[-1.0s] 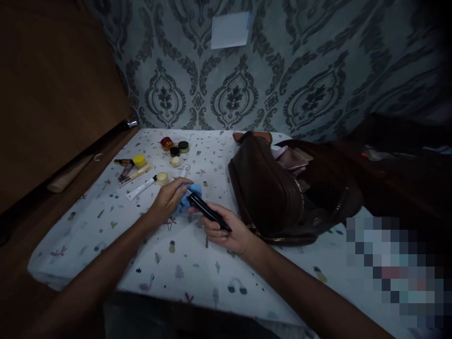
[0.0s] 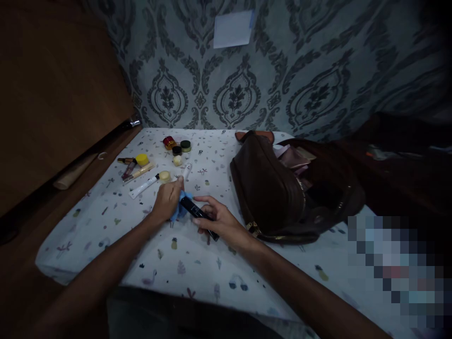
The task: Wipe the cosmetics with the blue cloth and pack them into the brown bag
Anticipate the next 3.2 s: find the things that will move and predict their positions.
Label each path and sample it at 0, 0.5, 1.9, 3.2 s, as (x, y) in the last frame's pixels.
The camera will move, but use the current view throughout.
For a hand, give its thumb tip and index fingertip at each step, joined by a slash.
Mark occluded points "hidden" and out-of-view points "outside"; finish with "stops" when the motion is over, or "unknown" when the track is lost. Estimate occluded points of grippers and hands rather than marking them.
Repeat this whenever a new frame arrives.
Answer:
blue cloth: (179, 207) (177, 206) (178, 198) (177, 203)
black cosmetic tube: (198, 216) (197, 206) (204, 204) (195, 210)
left hand: (183, 176)/(181, 196) (180, 173)/(178, 193) (187, 181)/(187, 181) (184, 179)/(180, 188)
right hand: (192, 220)/(192, 202) (198, 215)/(201, 207) (209, 195)/(207, 203) (197, 206)/(195, 219)

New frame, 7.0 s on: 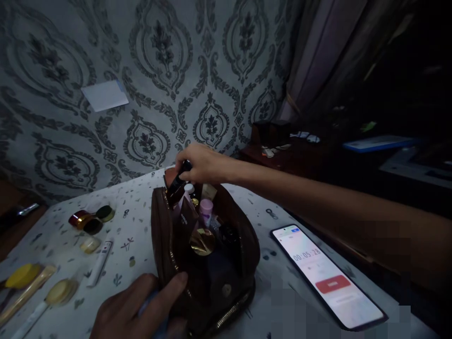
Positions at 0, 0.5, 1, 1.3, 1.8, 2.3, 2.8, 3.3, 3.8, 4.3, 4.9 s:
blue cloth: hidden hidden (153, 315) outside (107, 304) (93, 280) (74, 291) (86, 312) (109, 318) (79, 334) (77, 305)
black cosmetic tube: (178, 183) (172, 199) hidden hidden hidden hidden hidden hidden hidden hidden hidden
short white cosmetic stick: (100, 263) (100, 263) (100, 263) (100, 263) (100, 263) (105, 270) (111, 277) (119, 285) (116, 296) (113, 307) (107, 307)
right hand: (184, 177)/(177, 174) (173, 197)/(171, 195) (171, 189)/(173, 197) (168, 190)/(170, 195) (159, 185)/(166, 197) outside (111, 320)/(100, 295) (116, 311)/(109, 297) (113, 321)/(117, 306) (102, 334)/(110, 318) outside

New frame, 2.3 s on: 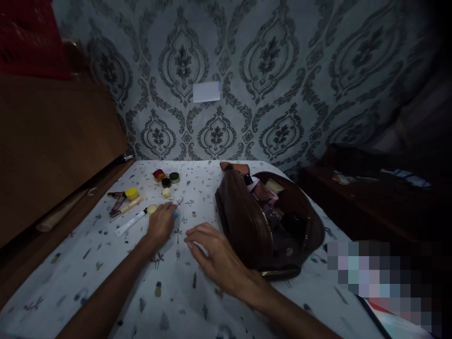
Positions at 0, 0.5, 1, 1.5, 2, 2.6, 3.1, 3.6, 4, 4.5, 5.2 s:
blue cloth: (174, 214) (169, 214) (179, 227) (188, 238) (175, 236) (170, 221) (187, 234) (187, 240) (179, 233) (171, 223) (179, 225)
short white cosmetic stick: (177, 212) (180, 219) (185, 226) (182, 231) (180, 237) (179, 234) (188, 219) (194, 223) (191, 224) (185, 226) (192, 232)
left hand: (172, 215)/(176, 209) (173, 211)/(175, 208) (186, 222)/(184, 225) (194, 231)/(191, 233) (183, 217)/(177, 223) (163, 201)/(169, 209) (201, 225)/(194, 227) (200, 235)/(197, 232) (191, 215)/(187, 225) (177, 204)/(173, 217) (187, 221)/(183, 225)
right hand: (192, 241)/(185, 248) (188, 240)/(183, 223) (190, 237)/(185, 228) (188, 242)/(188, 235) (184, 244)/(186, 239) (184, 244)/(184, 246) (191, 240)/(193, 246) (197, 225)/(197, 224) (203, 220)/(203, 222) (193, 227)/(198, 232) (189, 232)/(192, 239)

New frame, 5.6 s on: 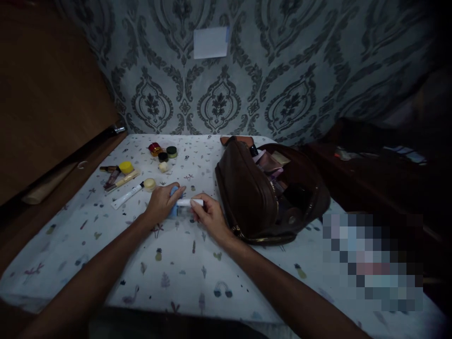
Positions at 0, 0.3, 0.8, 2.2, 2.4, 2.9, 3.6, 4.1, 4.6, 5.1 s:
blue cloth: (174, 201) (175, 198) (182, 204) (181, 207) (180, 207) (175, 200) (196, 205) (242, 167) (236, 168) (237, 169)
short white cosmetic stick: (189, 202) (190, 203) (195, 203) (196, 201) (197, 201) (195, 205) (235, 190) (282, 127) (258, 140) (251, 142)
left hand: (183, 187)/(177, 199) (184, 187)/(178, 198) (200, 209)/(188, 204) (195, 210)/(193, 209) (196, 211)/(193, 210) (184, 186)/(185, 190) (202, 180)/(202, 185) (251, 168)/(260, 164) (242, 169)/(255, 165) (243, 170)/(256, 163)
right hand: (190, 201)/(191, 208) (191, 199)/(193, 210) (194, 194)/(198, 212) (195, 195)/(200, 203) (196, 194)/(201, 203) (192, 198)/(193, 202) (241, 198)/(240, 194) (291, 124)/(285, 123) (260, 138)/(256, 138) (253, 139)/(249, 144)

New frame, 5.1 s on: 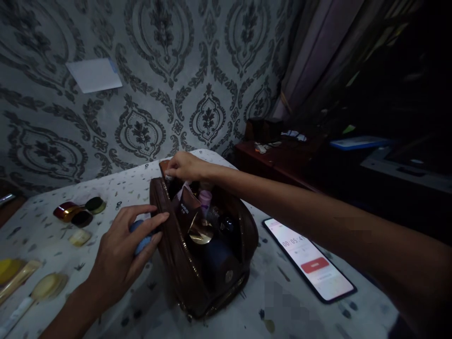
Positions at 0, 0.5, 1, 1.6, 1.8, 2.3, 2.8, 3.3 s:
blue cloth: (141, 236) (140, 238) (145, 252) (89, 300) (52, 292) outside (27, 277) (85, 321)
small cream-colored jar: (80, 237) (80, 237) (80, 237) (80, 237) (80, 237) (80, 237) (89, 238) (115, 296)
left hand: (152, 231)/(166, 215) (152, 233)/(166, 215) (156, 235)/(166, 215) (93, 295)/(103, 281) (53, 288)/(66, 271) (42, 264)/(49, 254) (81, 254)/(82, 240) (96, 324)/(113, 288)
right hand: (169, 174)/(169, 178) (171, 170)/(169, 180) (173, 173)/(173, 186) outside outside outside (84, 334)/(81, 336) (101, 328)/(99, 283)

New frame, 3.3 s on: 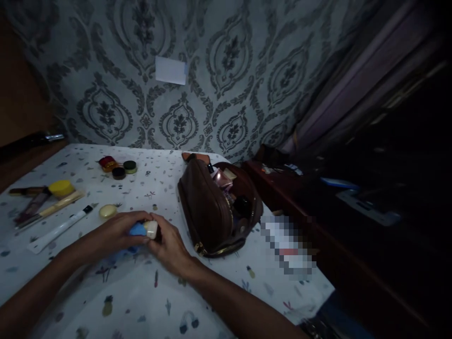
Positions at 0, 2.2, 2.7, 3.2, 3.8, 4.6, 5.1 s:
blue cloth: (137, 233) hidden hidden hidden (141, 233) (149, 226) (139, 233)
small cream-colored jar: (150, 229) hidden (130, 234) (146, 229) (153, 230) (162, 223) (159, 224)
right hand: (146, 241)/(146, 214) (150, 241)/(140, 236) (138, 241)/(140, 225) (148, 236)/(149, 217) (149, 238)/(146, 223) (149, 230)/(153, 216) (148, 232)/(151, 214)

